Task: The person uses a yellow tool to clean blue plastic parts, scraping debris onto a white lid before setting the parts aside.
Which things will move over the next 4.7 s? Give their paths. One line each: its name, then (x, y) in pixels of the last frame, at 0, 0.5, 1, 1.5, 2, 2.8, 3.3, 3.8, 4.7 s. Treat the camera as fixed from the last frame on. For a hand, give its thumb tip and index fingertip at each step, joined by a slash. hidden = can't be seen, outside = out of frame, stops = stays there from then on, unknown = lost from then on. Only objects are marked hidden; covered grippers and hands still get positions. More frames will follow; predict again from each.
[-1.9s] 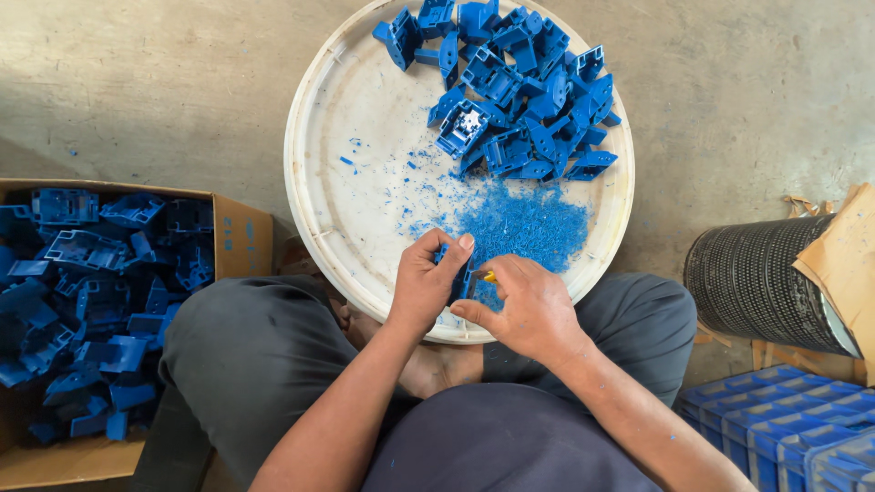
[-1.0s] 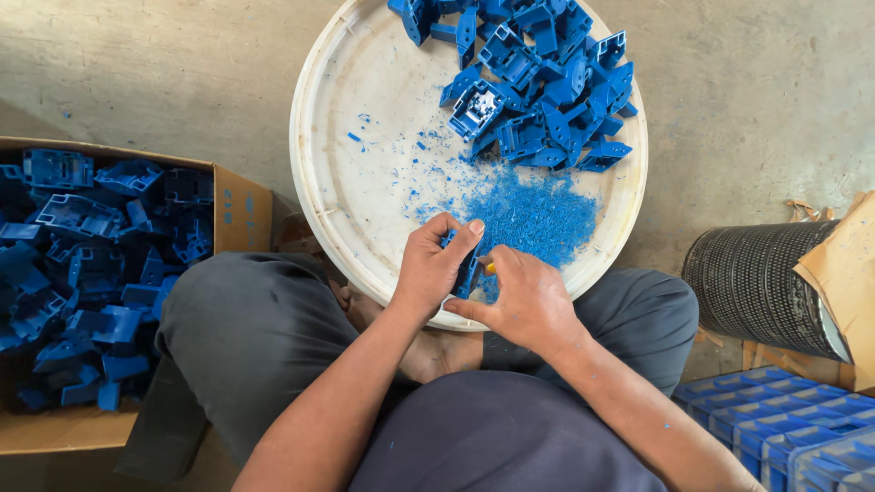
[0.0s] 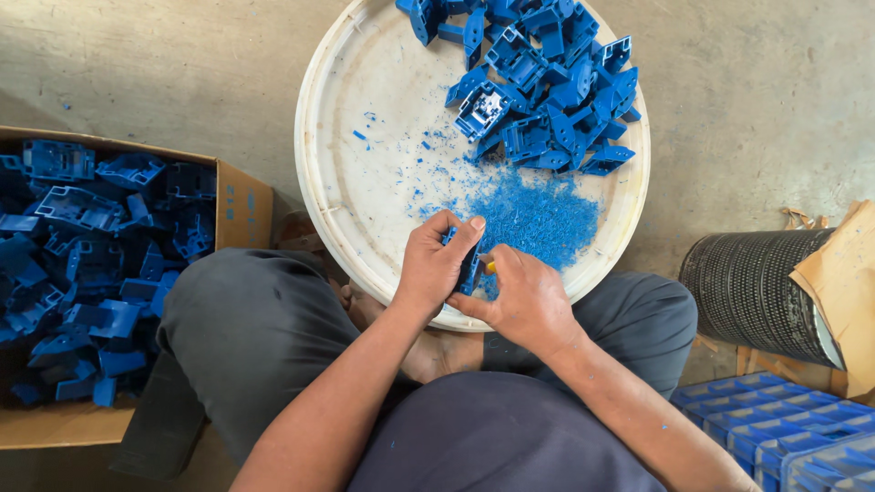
blue plastic housing part: (468, 267) (464, 263) (467, 264) (466, 262) (465, 259) (464, 253) (470, 247) (466, 250) (465, 262)
yellow utility knife: (491, 267) (484, 278) (487, 279) (487, 283) (486, 284) (489, 285) (499, 271) (497, 280) hidden
left hand: (479, 224)/(470, 246) (475, 217)/(464, 242) (476, 220)/(466, 244) (473, 218)/(464, 242) (471, 216)/(465, 240) (452, 210)/(451, 233) (441, 213)/(458, 231) (440, 209)/(447, 238) (458, 214)/(451, 240)
right hand: (449, 302)/(491, 269) (449, 300)/(481, 278) (453, 300)/(486, 281) (451, 300)/(485, 285) (450, 298)/(494, 289) (453, 292)/(497, 292) (469, 273)/(497, 286) (474, 284)/(497, 290) (480, 289)/(492, 293)

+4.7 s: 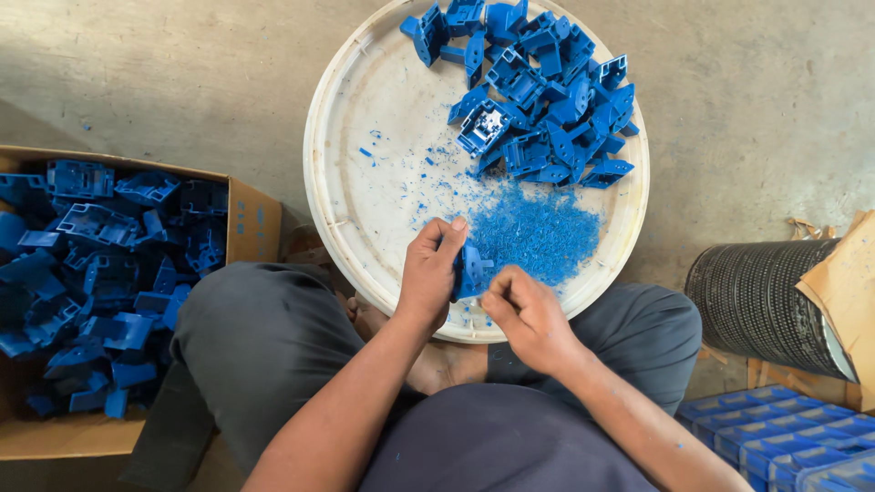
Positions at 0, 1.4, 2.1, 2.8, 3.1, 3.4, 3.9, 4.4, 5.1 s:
yellow utility knife: hidden (491, 280) (492, 279) (487, 283) (488, 294) (485, 318) (496, 283) (502, 282) (494, 303)
right hand: (484, 297)/(496, 301) (460, 304)/(490, 280) (460, 303)/(491, 282) (457, 306)/(491, 286) (457, 304)/(485, 299) (455, 332)/(480, 331) (472, 292)/(483, 295) (469, 307)/(495, 282) (465, 308)/(503, 314)

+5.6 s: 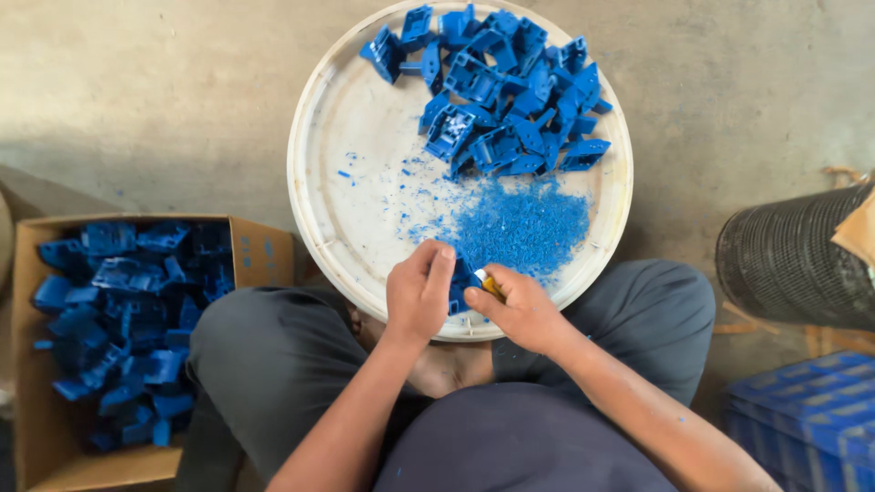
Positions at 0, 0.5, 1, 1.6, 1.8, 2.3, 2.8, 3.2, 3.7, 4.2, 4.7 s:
blue plastic housing part: (459, 284) (451, 273) (461, 256) (409, 214) (419, 227) (426, 238) (418, 236) (421, 237) (419, 227) (424, 238) (419, 238)
yellow utility knife: (489, 284) (498, 310) (488, 309) (475, 281) (460, 270) (443, 273) (451, 270) (437, 279) (458, 247) (440, 279) (455, 271)
left hand: (443, 254)/(451, 265) (412, 270)/(436, 256) (444, 236)/(452, 237) (395, 185)/(397, 184) (409, 195)/(403, 197) (413, 212)/(409, 212) (408, 212)/(397, 211) (411, 211)/(405, 209) (413, 193)/(409, 203) (416, 206)/(406, 221) (409, 207)/(400, 224)
right hand: (468, 297)/(483, 294) (478, 272)/(477, 276) (481, 276)/(465, 264) (489, 306)/(469, 275) (473, 296)/(457, 258) (454, 292)/(437, 264) (459, 292)/(449, 264) (449, 301)/(438, 269) (467, 269)/(454, 233) (450, 296)/(434, 262) (457, 287)/(440, 254)

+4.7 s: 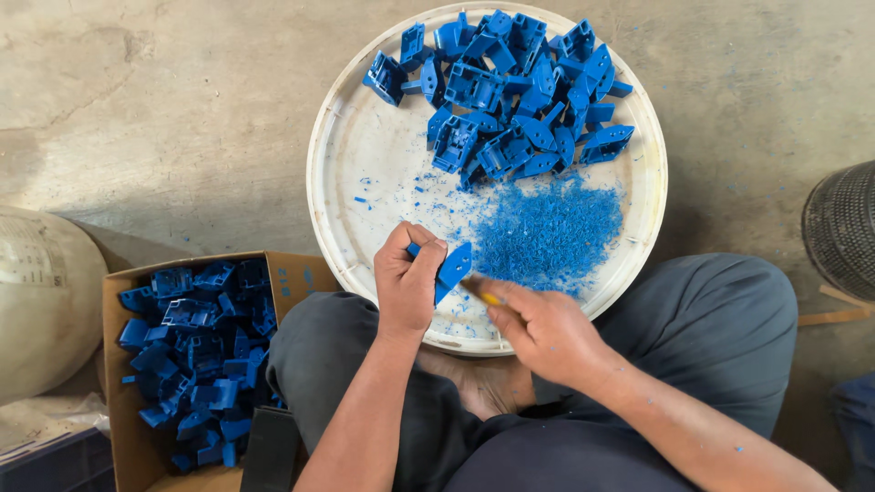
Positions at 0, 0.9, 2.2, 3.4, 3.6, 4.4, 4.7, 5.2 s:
blue plastic housing part: (451, 269) (443, 262) (479, 296) (475, 288) (475, 289) (473, 278) (483, 289) (484, 290)
yellow utility knife: (488, 297) (496, 285) (511, 310) (502, 298) (502, 299) (521, 284) (524, 298) (521, 298)
left hand: (440, 243)/(432, 259) (430, 237)/(422, 253) (498, 335)/(497, 286) (513, 317)/(496, 280) (513, 320)/(497, 279) (518, 305)/(490, 260) (517, 325)/(501, 271) (518, 326)/(503, 273)
right hand: (491, 312)/(473, 282) (505, 305)/(499, 278) (521, 319)/(515, 300) (515, 313)/(510, 288) (517, 313)/(515, 287) (529, 296)/(521, 286) (532, 310)/(527, 292) (528, 312)/(526, 291)

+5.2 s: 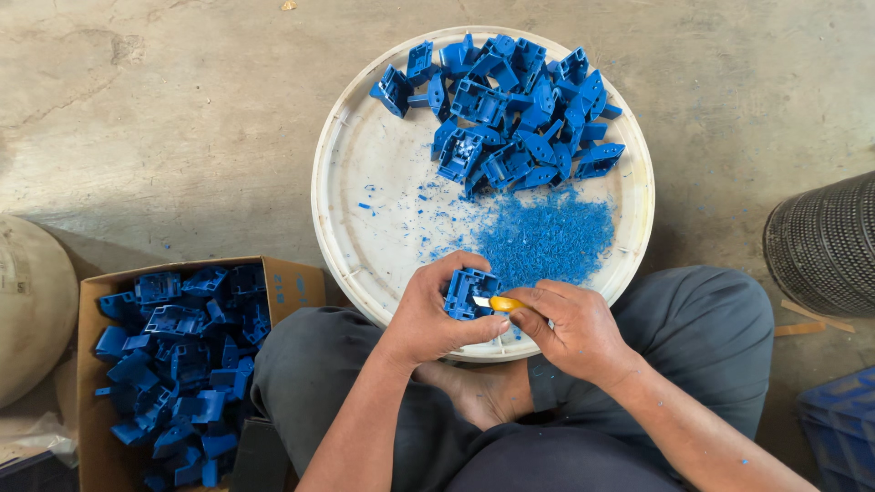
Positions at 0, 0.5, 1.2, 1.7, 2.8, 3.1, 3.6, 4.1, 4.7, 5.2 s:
yellow utility knife: (505, 303) (502, 303) (500, 305) (498, 304) (502, 300) (501, 302) (502, 302) (497, 305) (490, 292) (490, 293)
left hand: (503, 329)/(488, 278) (503, 327)/(487, 278) (503, 327)/(488, 280) (502, 326)/(486, 280) (483, 313)/(483, 274) (485, 318)/(486, 278) (485, 320)/(485, 281) (483, 321)/(484, 285) (495, 316)/(478, 281) (500, 308)/(478, 272)
right hand: (511, 316)/(509, 297) (509, 316)/(506, 296) (508, 316)/(506, 297) (509, 316)/(506, 298) (513, 306)/(511, 299) (510, 307)/(512, 304) (511, 307)/(513, 304) (506, 309)/(509, 309) (503, 309)/(496, 276) (505, 307)/(492, 286)

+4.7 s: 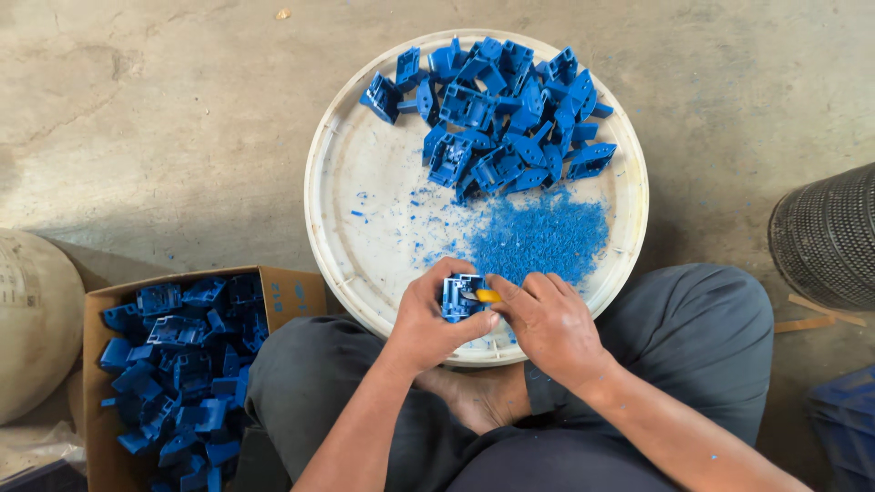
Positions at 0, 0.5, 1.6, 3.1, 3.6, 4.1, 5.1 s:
yellow utility knife: (488, 295) (488, 296) (485, 291) (493, 302) (490, 303) (490, 313) (493, 319)
right hand: (502, 312)/(494, 279) (503, 310)/(490, 289) (498, 306)/(495, 314) (502, 314)/(496, 288) (498, 315)/(495, 295) (498, 319)/(488, 307) (498, 328)/(494, 306)

